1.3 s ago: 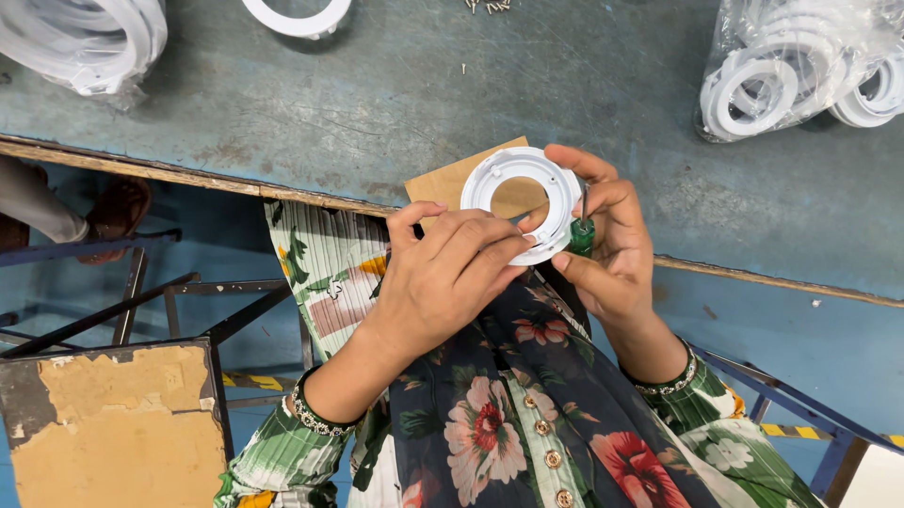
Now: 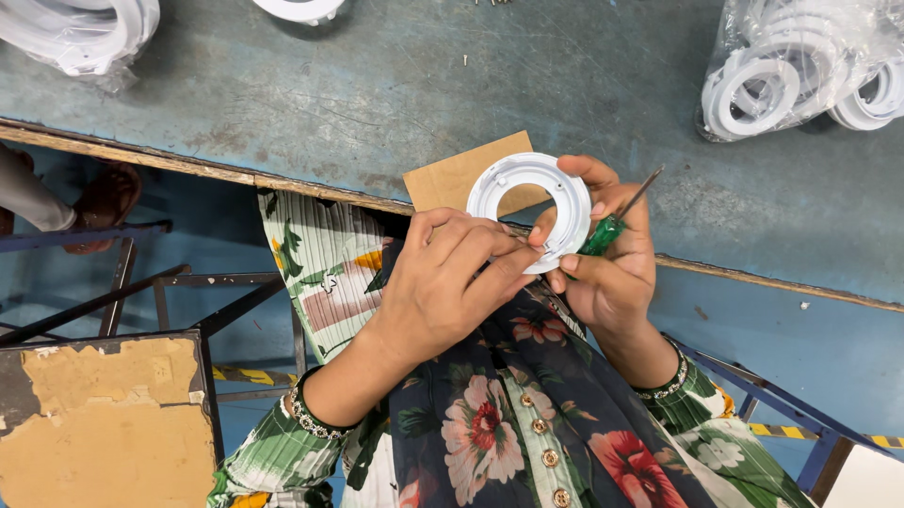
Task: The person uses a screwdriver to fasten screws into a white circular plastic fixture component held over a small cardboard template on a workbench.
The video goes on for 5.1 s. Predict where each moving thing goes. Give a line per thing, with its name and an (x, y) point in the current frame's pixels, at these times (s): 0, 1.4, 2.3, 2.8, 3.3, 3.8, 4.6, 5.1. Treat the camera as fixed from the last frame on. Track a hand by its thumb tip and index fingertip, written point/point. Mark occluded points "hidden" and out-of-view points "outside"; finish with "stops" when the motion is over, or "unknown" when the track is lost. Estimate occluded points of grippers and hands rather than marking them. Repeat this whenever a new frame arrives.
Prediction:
white circular plastic fixture: (527, 212) (524, 225) (507, 220) (501, 222) (494, 195) (489, 189) (484, 198) (485, 198)
green-handled screwdriver: (612, 226) (629, 196) (573, 200) (566, 207) (550, 247) (552, 268) (523, 269) (526, 270)
left hand: (524, 281)/(532, 248) (481, 236)/(487, 214) (474, 237)/(477, 194) (463, 235)/(470, 198) (414, 196)/(408, 147) (513, 185)/(508, 150) (529, 186)/(515, 176) (531, 185)/(517, 176)
right hand: (565, 256)/(600, 209) (610, 199)/(614, 182) (544, 208)/(537, 187) (542, 220)/(533, 193) (535, 237)/(529, 222) (548, 285)/(547, 252) (530, 288)/(529, 261) (532, 288)/(533, 261)

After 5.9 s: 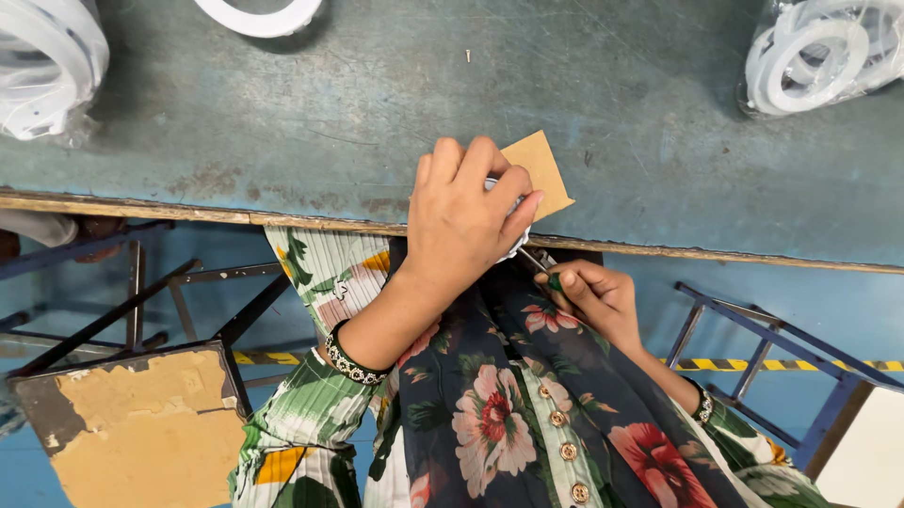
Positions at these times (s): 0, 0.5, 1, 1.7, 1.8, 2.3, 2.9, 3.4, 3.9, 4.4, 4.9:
white circular plastic fixture: (487, 219) (488, 217) (487, 219) (489, 221) (487, 221) (484, 220) (484, 218) (481, 191) (475, 144) (494, 153) (601, 40)
green-handled screwdriver: (549, 275) (555, 279) (558, 276) (555, 274) (560, 278) (556, 274) (546, 280) (669, 270) (583, 153) (594, 146) (741, 40)
left hand: (538, 197)/(518, 191) (539, 197)/(518, 193) (541, 186)/(520, 190) (539, 188)/(517, 191) (538, 187)/(517, 190) (535, 184)/(514, 189) (532, 184)/(512, 186) (503, 261)/(506, 201) (433, 132)/(438, 108) (461, 164)/(458, 114) (455, 143)/(449, 77)
right hand: (559, 281)/(545, 278) (570, 282)/(554, 282) (567, 286)/(562, 274) (572, 272)/(552, 284) (576, 268)/(551, 289) (564, 280)/(558, 272) (562, 264)/(537, 300) (655, 274)/(643, 288) (542, 145)/(524, 101) (535, 146)/(519, 122) (679, 75)/(637, 68)

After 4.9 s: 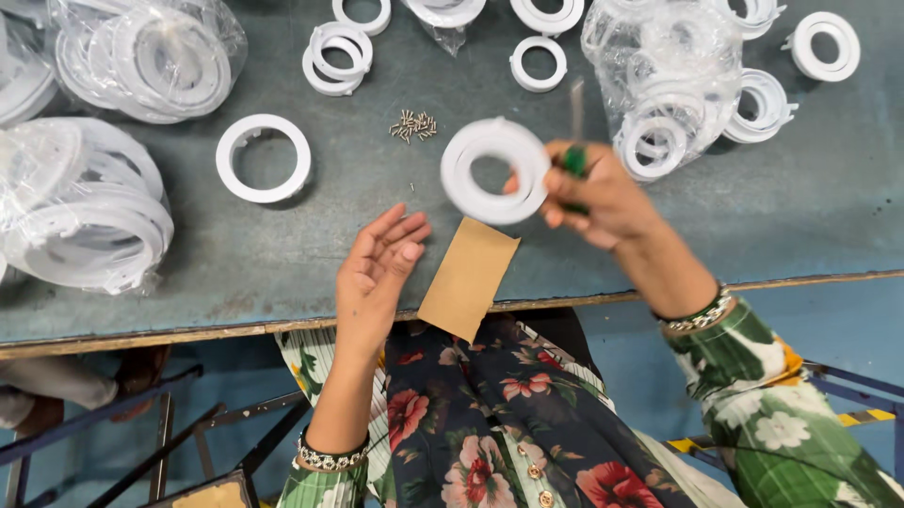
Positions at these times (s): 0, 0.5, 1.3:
white circular plastic fixture: (494, 171) (458, 236) (460, 240)
green-handled screwdriver: (575, 155) (534, 213) (521, 209)
left hand: (414, 248)/(406, 209) (432, 248)/(428, 221) (422, 252)/(421, 218)
right hand: (545, 180)/(524, 181) (503, 226)/(485, 226) (510, 220)/(492, 220)

